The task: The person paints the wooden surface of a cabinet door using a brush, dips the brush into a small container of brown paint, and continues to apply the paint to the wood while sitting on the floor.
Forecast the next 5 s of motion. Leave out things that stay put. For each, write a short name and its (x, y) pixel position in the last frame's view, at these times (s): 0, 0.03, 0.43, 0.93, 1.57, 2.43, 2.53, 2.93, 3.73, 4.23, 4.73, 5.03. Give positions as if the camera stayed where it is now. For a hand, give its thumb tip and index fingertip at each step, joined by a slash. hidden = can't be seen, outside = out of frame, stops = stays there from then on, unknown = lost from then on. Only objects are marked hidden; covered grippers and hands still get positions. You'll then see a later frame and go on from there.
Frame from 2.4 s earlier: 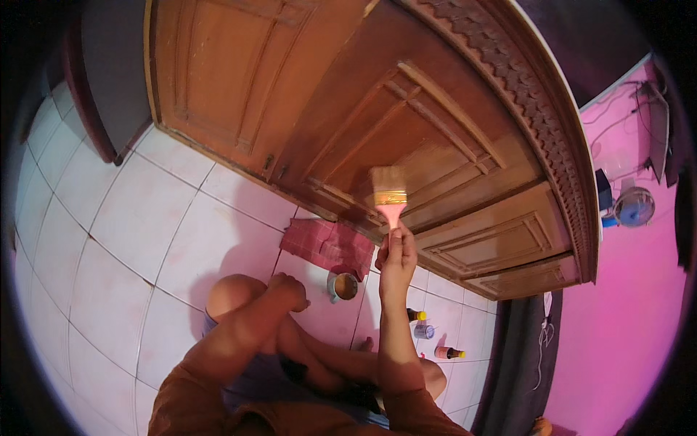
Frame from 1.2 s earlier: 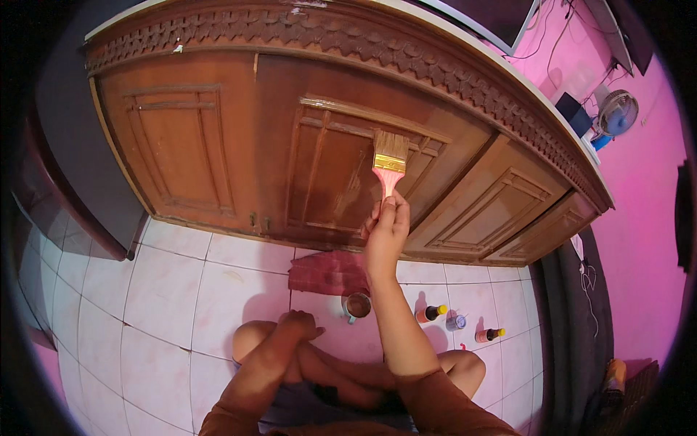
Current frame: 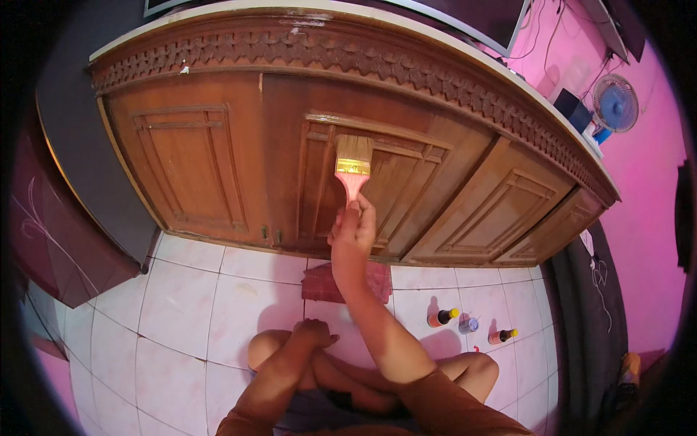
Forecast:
paintbrush with pink handle: (352, 171) (354, 169) (349, 172) (355, 168) (365, 176) (386, 191) (370, 192) (357, 169) (375, 157) (398, 159) (406, 165) (414, 172)
left hand: (340, 338)/(322, 336) (340, 338)/(323, 335) (342, 338)/(325, 334) (340, 341)/(324, 336) (338, 340)/(320, 335) (336, 336)/(316, 333) (339, 336)/(317, 332) (340, 337)/(326, 334) (349, 336)/(343, 332) stops
right hand: (356, 206)/(350, 199) (354, 203)/(349, 196) (346, 203)/(346, 194) (356, 204)/(352, 196) (367, 210)/(361, 203) (391, 219)/(387, 211) (381, 224)/(384, 212) (379, 189)/(376, 175) (401, 164)/(397, 154) (420, 173)/(416, 158) (436, 183)/(418, 166) (443, 186)/(434, 170)

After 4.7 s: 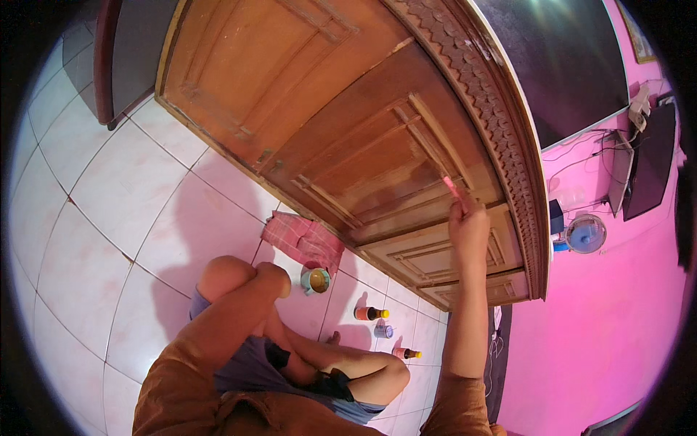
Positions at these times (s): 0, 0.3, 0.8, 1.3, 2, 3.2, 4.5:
paintbrush with pink handle: (446, 180) (446, 188) (451, 194) (460, 193) (450, 196) (418, 264) (398, 301)
left hand: (279, 292)/(276, 284) (284, 294)/(274, 283) (282, 294)/(271, 283) (277, 291)/(272, 282) (279, 292)/(267, 280) (274, 290)/(257, 281) (255, 329)/(257, 297)
right hand: (460, 205)/(454, 186) (461, 210)/(460, 196) (466, 214)/(468, 199) (467, 215)/(469, 204) (462, 217)/(456, 211) (425, 283)/(420, 278) (404, 313)/(397, 307)

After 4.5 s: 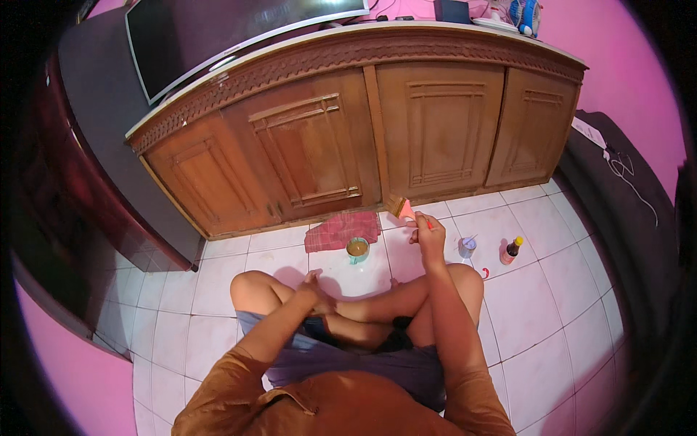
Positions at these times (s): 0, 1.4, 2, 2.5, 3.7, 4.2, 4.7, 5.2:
paintbrush with pink handle: (403, 209) (348, 231) (351, 237) (353, 236) (372, 235) (363, 208) (299, 140) (274, 127)
left hand: (328, 316)/(326, 294) (326, 260)/(315, 269) (329, 255)/(320, 264) (327, 257)/(318, 267) (325, 257)/(317, 267) (318, 245)/(317, 255) (322, 246)/(321, 255) (321, 242)/(314, 257)
right hand: (418, 214)/(414, 215) (348, 225)/(360, 229) (349, 234)/(359, 237) (354, 230)/(362, 234) (390, 215)/(389, 226) (386, 203)/(378, 206) (314, 156)/(312, 145) (289, 142)/(281, 132)

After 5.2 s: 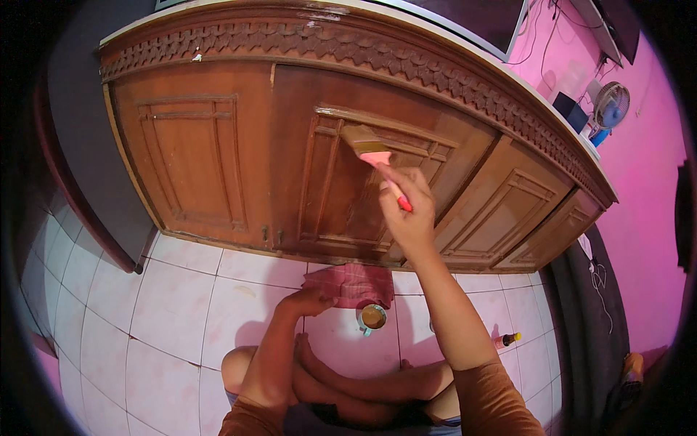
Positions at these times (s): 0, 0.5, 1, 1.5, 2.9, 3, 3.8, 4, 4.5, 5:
paintbrush with pink handle: (372, 153) (379, 151) (414, 156) (392, 150) (390, 156) (433, 164) (411, 158) (368, 152) (362, 150) (355, 149)
left hand: (336, 300)/(319, 312) (335, 304)/(320, 311) (339, 305)/(321, 313) (336, 304)/(324, 312) (342, 305)/(330, 309) (348, 307)/(337, 309) (348, 308)/(338, 303) (347, 309)/(334, 308) (349, 309)/(336, 310) (346, 308)/(339, 304)
right hand: (387, 189)/(384, 168) (374, 187)/(377, 162) (416, 183)/(418, 165) (398, 184)/(399, 164) (391, 190)/(396, 166) (421, 193)/(427, 172) (412, 186)/(414, 169) (375, 186)/(377, 167) (366, 187)/(368, 167) (354, 185)/(356, 164)

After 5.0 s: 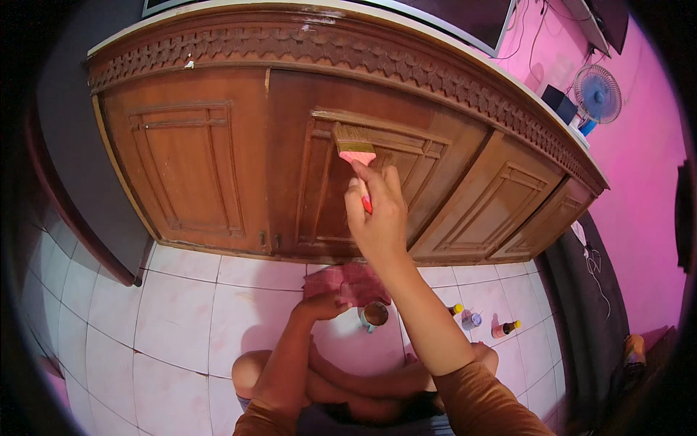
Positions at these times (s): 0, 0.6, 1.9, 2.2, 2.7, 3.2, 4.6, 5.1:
paintbrush with pink handle: (356, 152) (379, 155) (358, 147) (432, 164) (395, 155) (346, 149) (393, 196) (419, 285)
left hand: (349, 307)/(342, 303) (350, 304)/(339, 307) (348, 308)/(336, 308) (350, 307)/(338, 307) (349, 305)/(337, 308) (349, 308)/(340, 308) (342, 309)/(329, 313) (316, 327)/(298, 335)
right hand: (356, 187)/(358, 166) (379, 186)/(381, 167) (362, 182)/(362, 163) (424, 191)/(428, 174) (395, 187)/(398, 167) (350, 186)/(354, 164) (404, 231)/(404, 215) (441, 298)/(433, 291)

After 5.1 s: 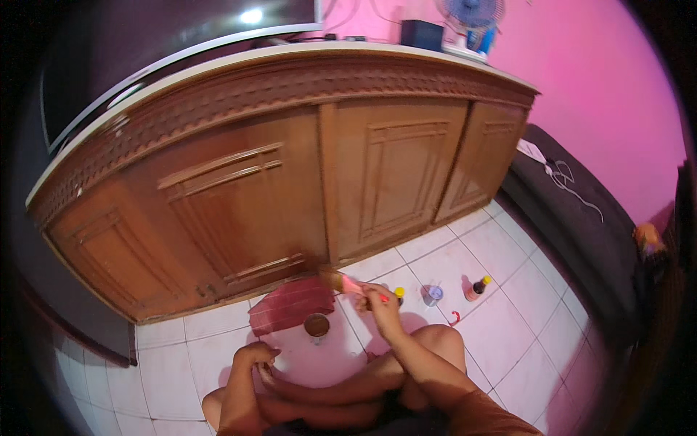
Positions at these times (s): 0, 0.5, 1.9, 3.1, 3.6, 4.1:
paintbrush with pink handle: (344, 283) (348, 282) (346, 293) (338, 307) (321, 315) (321, 315)
left hand: (283, 351)/(272, 362) (270, 369)/(258, 377) (272, 370)/(262, 374) (281, 362)/(276, 367) stops
right hand: (372, 288)/(363, 284) (375, 286)/(361, 283) (366, 289)/(359, 289) (352, 304)/(353, 303) (321, 308)/(333, 307) (317, 312)/(332, 310)

